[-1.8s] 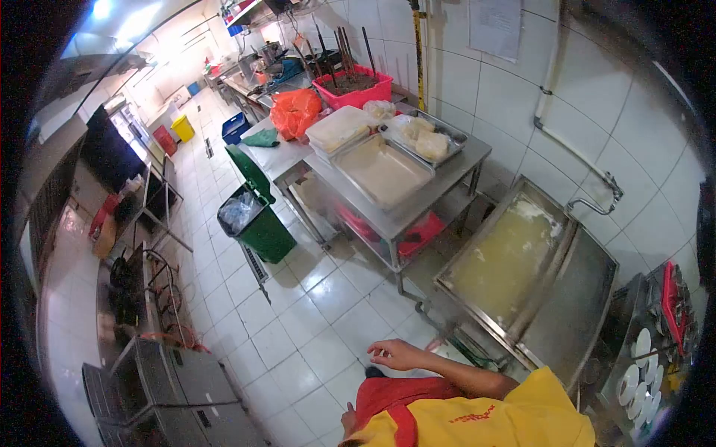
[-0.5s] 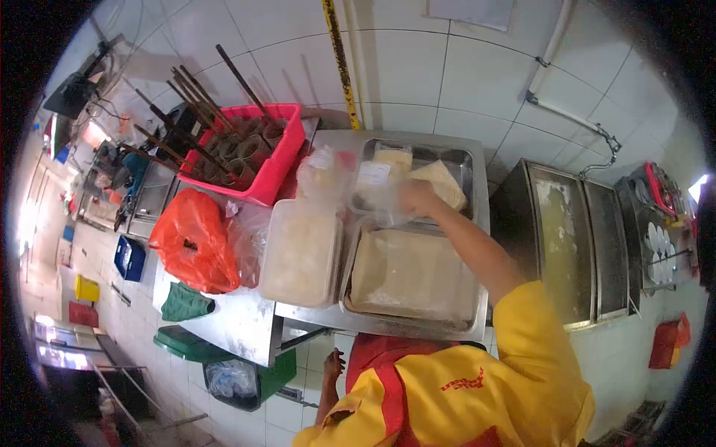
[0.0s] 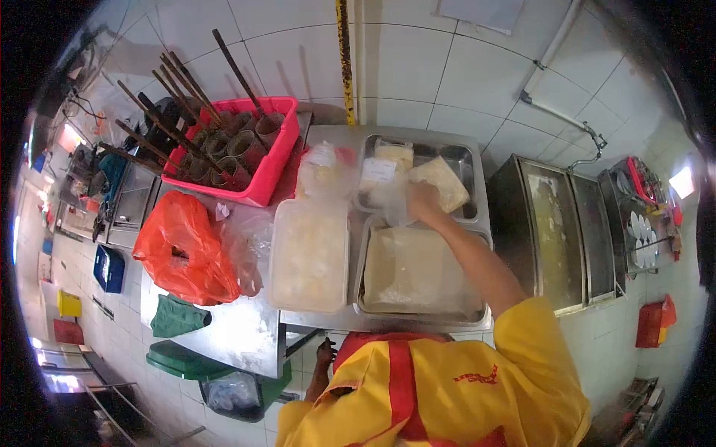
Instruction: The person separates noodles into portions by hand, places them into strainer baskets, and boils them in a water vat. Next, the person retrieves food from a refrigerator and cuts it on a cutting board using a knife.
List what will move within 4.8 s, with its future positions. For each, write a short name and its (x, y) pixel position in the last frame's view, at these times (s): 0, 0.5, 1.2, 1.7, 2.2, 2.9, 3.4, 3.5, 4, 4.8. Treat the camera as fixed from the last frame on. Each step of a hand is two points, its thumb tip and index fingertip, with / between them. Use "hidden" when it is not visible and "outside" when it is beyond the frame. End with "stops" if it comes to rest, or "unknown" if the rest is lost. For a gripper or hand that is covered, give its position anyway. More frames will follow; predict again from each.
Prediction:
clear plastic bag of noodles: (443, 182) (442, 180) (439, 177) (435, 177) (449, 178) (446, 171) (427, 166) (415, 169) (428, 172) (426, 174)
portion of pale noodles: hidden (432, 186) (390, 284) stops
portion of yellow noodles: hidden hidden hidden hidden hidden hidden (463, 158) (475, 149) (447, 258) (447, 258)
left hand: (326, 337)/(335, 342) (339, 341)/(339, 338) (341, 346)/(341, 344) (437, 212)/(417, 186) (432, 190)/(428, 179) (439, 199)/(422, 170) (442, 193)/(422, 176) (434, 190)/(409, 177) (433, 171)/(428, 167) (428, 181)/(421, 175)
right hand: (411, 200)/(415, 191) (440, 180)/(443, 181) (428, 203)/(425, 192) (440, 176)/(438, 170) (455, 177)/(449, 172) (446, 180)/(444, 175) (468, 155)/(473, 144) (489, 154)/(494, 146) (469, 220)/(476, 195) (457, 216)/(465, 193)

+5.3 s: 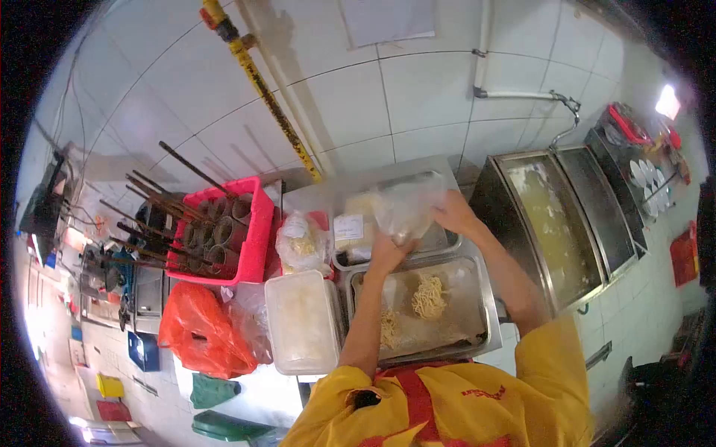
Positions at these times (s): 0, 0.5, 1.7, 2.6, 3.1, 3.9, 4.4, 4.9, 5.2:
portion of pale noodles: (387, 329) (387, 329) (388, 330) (372, 328) (372, 338) (364, 341) (367, 338) (370, 338) (372, 329)
portion of yellow noodles: (428, 297) (428, 297) (428, 304) (427, 313) (417, 324) (405, 325) (407, 323) (418, 329) (418, 321)
left hand: (406, 233)/(399, 221) (396, 206)/(391, 197) (385, 339)/(380, 321) (381, 336)/(374, 323) (381, 338)/(375, 323) (374, 339)/(364, 319) (377, 337)/(367, 320) (378, 337)/(371, 323) (379, 332)/(374, 317)
right hand: (431, 218)/(424, 203) (423, 245)/(417, 218) (434, 317)/(434, 296) (438, 318)/(440, 301) (435, 315)/(437, 293) (423, 326)/(433, 294) (432, 316)/(445, 292) (437, 317)/(446, 293) (438, 317)/(444, 296)

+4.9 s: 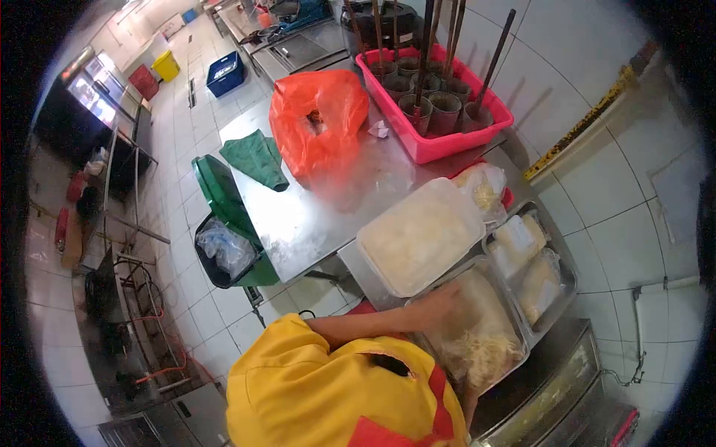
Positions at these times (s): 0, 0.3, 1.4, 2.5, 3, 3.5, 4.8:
portion of pale noodles: (456, 315) (456, 308) (484, 329) (460, 317) (475, 324) (492, 336) (477, 321)
portion of yellow noodles: (490, 354) (499, 349) (569, 374) (518, 352) (544, 347) stops
left hand: (450, 317)/(462, 304) (446, 312)/(459, 300) (510, 359)/(536, 348) (458, 312)/(473, 301) (464, 303)/(476, 288) (459, 323)/(479, 309) (473, 331)/(500, 313)
right hand: (492, 358)/(517, 355) (489, 359)/(510, 353) (503, 368)/(523, 354) (491, 356)/(502, 339) (471, 331)/(485, 320) (502, 363)/(522, 349) (474, 334)/(484, 320)

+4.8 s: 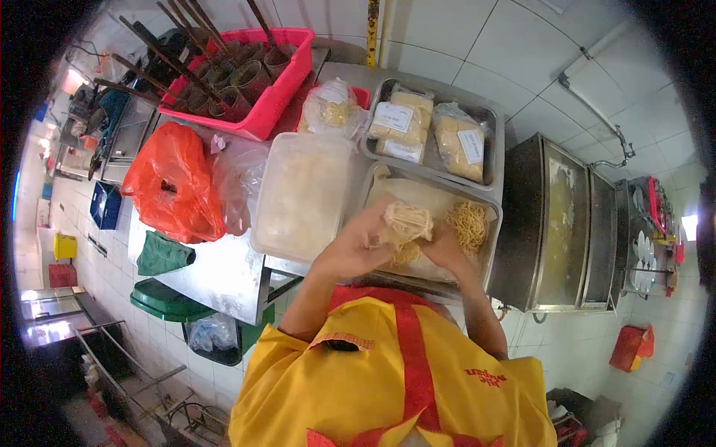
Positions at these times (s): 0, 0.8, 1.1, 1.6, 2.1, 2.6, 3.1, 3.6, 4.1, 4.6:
portion of pale noodles: (407, 229) (425, 237) (400, 235) (405, 238) (384, 234) (391, 238) stops
translucent plastic container lid: (302, 197) (302, 197) (302, 197) (302, 197) (305, 196) (312, 190) (183, 227) (176, 259) (266, 203) (300, 200)
yellow wonton dumplings: hidden hidden hidden hidden hidden hidden hidden hidden (367, 132) (386, 240)
left hand: (395, 250)/(406, 212) (395, 245)/(400, 214) (389, 244)/(397, 205) (307, 211)/(300, 188) (262, 202)/(256, 186) (256, 204)/(253, 191) (165, 270)/(157, 256) (164, 299)/(156, 287) (221, 226)/(220, 209) (254, 204)/(252, 193)
right hand: (418, 240)/(417, 219) (451, 244)/(456, 199) (411, 242)/(410, 217) (429, 241)/(434, 225) (383, 249)/(389, 228) (344, 180)/(355, 179) (306, 189)/(305, 187) (294, 182)/(294, 178) (382, 117)/(369, 118) (396, 250)/(398, 225)

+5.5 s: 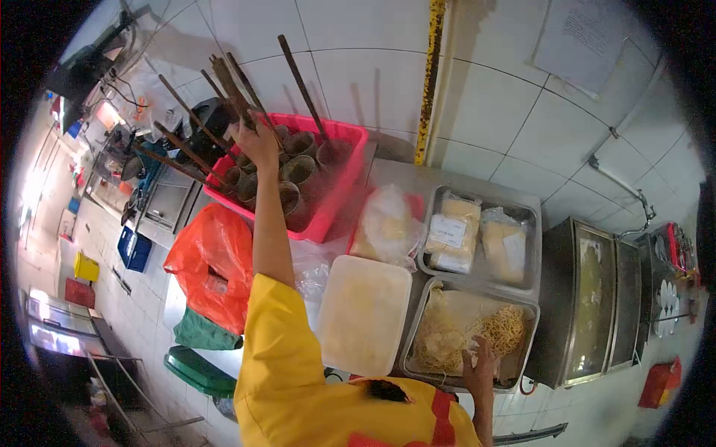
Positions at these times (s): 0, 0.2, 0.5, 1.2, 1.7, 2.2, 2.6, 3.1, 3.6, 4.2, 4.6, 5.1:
portion of pale noodles: (441, 341) (441, 341) (441, 341) (440, 335) (465, 339) (546, 321) (466, 356) (517, 403) (502, 379) (518, 353) (522, 397) (518, 393)
portion of yellow noodles: (502, 329) (502, 329) (502, 329) (502, 329) (502, 329) (502, 329) (501, 332) (499, 337) (539, 331) (465, 394) outside (512, 444)
yellow wonton dumplings: (441, 346) (441, 346) (441, 346) (432, 342) (469, 335) (611, 354) hidden hidden hidden hidden hidden hidden
pair of wooden-handled strainer baskets: (266, 160) (273, 157) (276, 154) (348, 258) (423, 391) outside outside outside (518, 440) (519, 420) outside (532, 437)
left hand: (254, 114)/(249, 115) (261, 117)/(253, 115) (280, 133)/(273, 127) (250, 65)/(255, 66) (344, 264)/(349, 271) (521, 398)/(497, 397) (565, 419)/(535, 419) (564, 432)/(536, 411) (565, 357)/(545, 369) (586, 312)/(565, 321) (573, 403)/(549, 386) (552, 401)/(530, 396)
right hand: (467, 352)/(476, 338) (468, 353)/(476, 340) (464, 356)/(475, 341) (440, 342)/(449, 318) (463, 351)/(466, 326) (559, 384)/(577, 340) (503, 395)/(502, 371) (498, 347)/(498, 318) (541, 329)/(539, 314) (474, 390)/(474, 376) (532, 317)/(502, 318) (540, 353)/(510, 338)

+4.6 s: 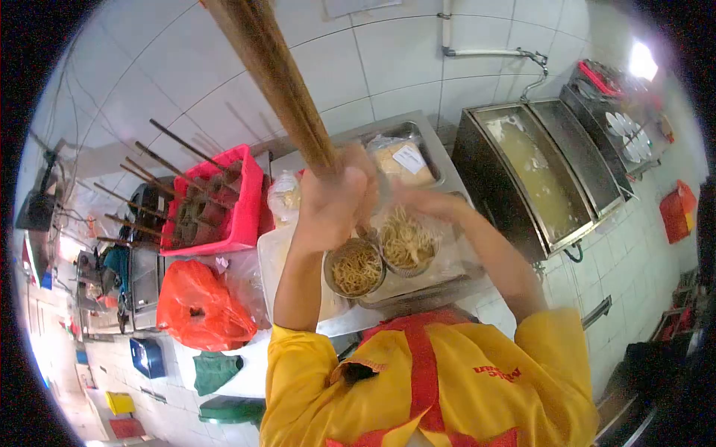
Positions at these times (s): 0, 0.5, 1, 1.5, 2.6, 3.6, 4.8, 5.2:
portion of pale noodles: (406, 239) (406, 232) (553, 211) (612, 172) hidden hidden hidden hidden
portion of yellow noodles: (357, 269) (363, 257) (557, 240) (619, 205) hidden hidden hidden hidden
pair of wooden-handled strainer baskets: (380, 255) (383, 247) (570, 222) (631, 190) (611, 164) (583, 182) (559, 186) (559, 186)
thin metal stirring utensil: hidden hidden (628, 191) (628, 191) (628, 191) hidden (589, 198) (590, 195)
left hand: (354, 171)/(356, 187) (342, 188)/(348, 208) (520, 131)/(506, 149) (611, 115)/(603, 108) (604, 151)/(595, 138) (608, 134)/(598, 139) (538, 272)/(531, 273) (534, 278)/(526, 280)
right hand: (396, 179)/(388, 202) (455, 213)/(425, 221) (522, 243)/(524, 212) (629, 282)/(630, 273) (636, 200)/(635, 196) (607, 183)/(605, 182) stops

